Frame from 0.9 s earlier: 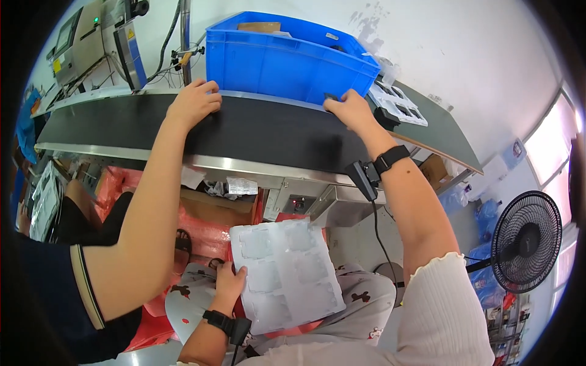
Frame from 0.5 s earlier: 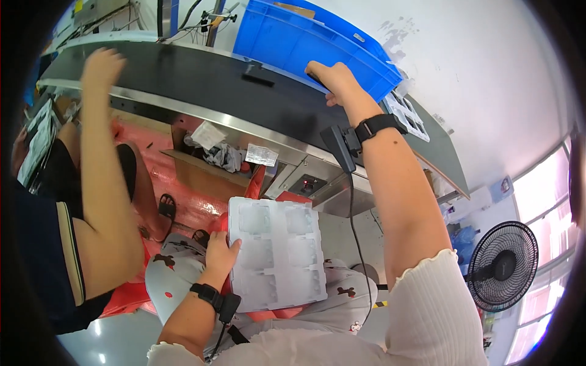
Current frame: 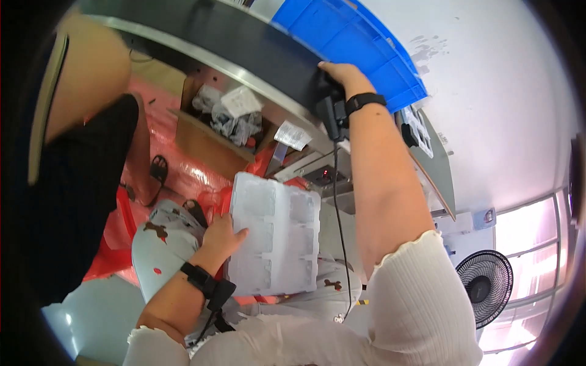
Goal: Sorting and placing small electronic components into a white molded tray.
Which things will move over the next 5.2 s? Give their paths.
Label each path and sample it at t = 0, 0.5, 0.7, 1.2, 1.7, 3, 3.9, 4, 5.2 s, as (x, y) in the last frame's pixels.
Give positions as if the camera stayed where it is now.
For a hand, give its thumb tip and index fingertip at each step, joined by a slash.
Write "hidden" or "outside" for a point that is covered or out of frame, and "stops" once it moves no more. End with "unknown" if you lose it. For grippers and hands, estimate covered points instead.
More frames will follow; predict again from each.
black L-shaped battery: (326, 79) (361, 97) (356, 121) (257, 201) (297, 209) (292, 202) (298, 205) stops
black L-shaped battery: hidden hidden hidden hidden hidden (245, 226) (240, 230) (242, 231) (254, 234)
black L-shaped battery: hidden hidden hidden hidden hidden hidden (388, 116) (388, 116) (292, 240)
black L-shaped battery: hidden hidden hidden hidden hidden hidden (319, 53) (319, 53) (335, 104)
left hand: (244, 232)/(226, 219) (233, 243)/(223, 229) (231, 245)/(220, 229) (233, 244)/(223, 225) (249, 202)/(252, 182) (242, 249)/(250, 236) (227, 259)/(244, 248) (229, 259)/(246, 248) (357, 117)/(361, 101)
right hand: (321, 67)/(336, 74) (353, 95)/(367, 103) (346, 142)/(357, 111) (266, 209)/(250, 188) (302, 217)/(295, 192) (297, 217)/(294, 200) (368, 162)/(353, 151) (380, 142)/(370, 133) (288, 236)/(286, 223)

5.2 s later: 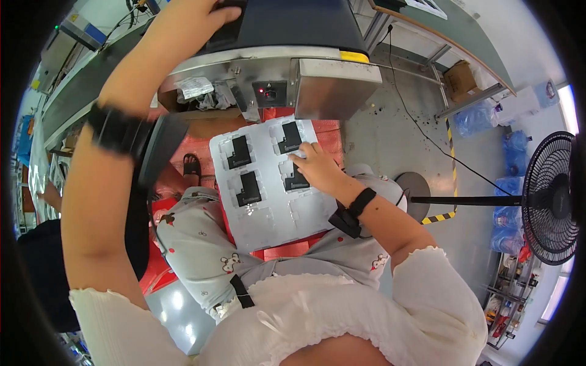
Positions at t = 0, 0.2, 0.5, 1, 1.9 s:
black L-shaped battery: (225, 27) (238, 204) (259, 232) (254, 226) (258, 225)
black L-shaped battery: (159, 26) (159, 26) (159, 26) (159, 26) (248, 26)
left hand: (234, 23)/(235, 5) (237, 187)/(237, 176) (258, 221)/(258, 216) (263, 215)/(262, 210) (264, 227)/(259, 210)
right hand: (299, 174)/(292, 161) (300, 193)/(286, 177) (317, 183)/(297, 172) unknown

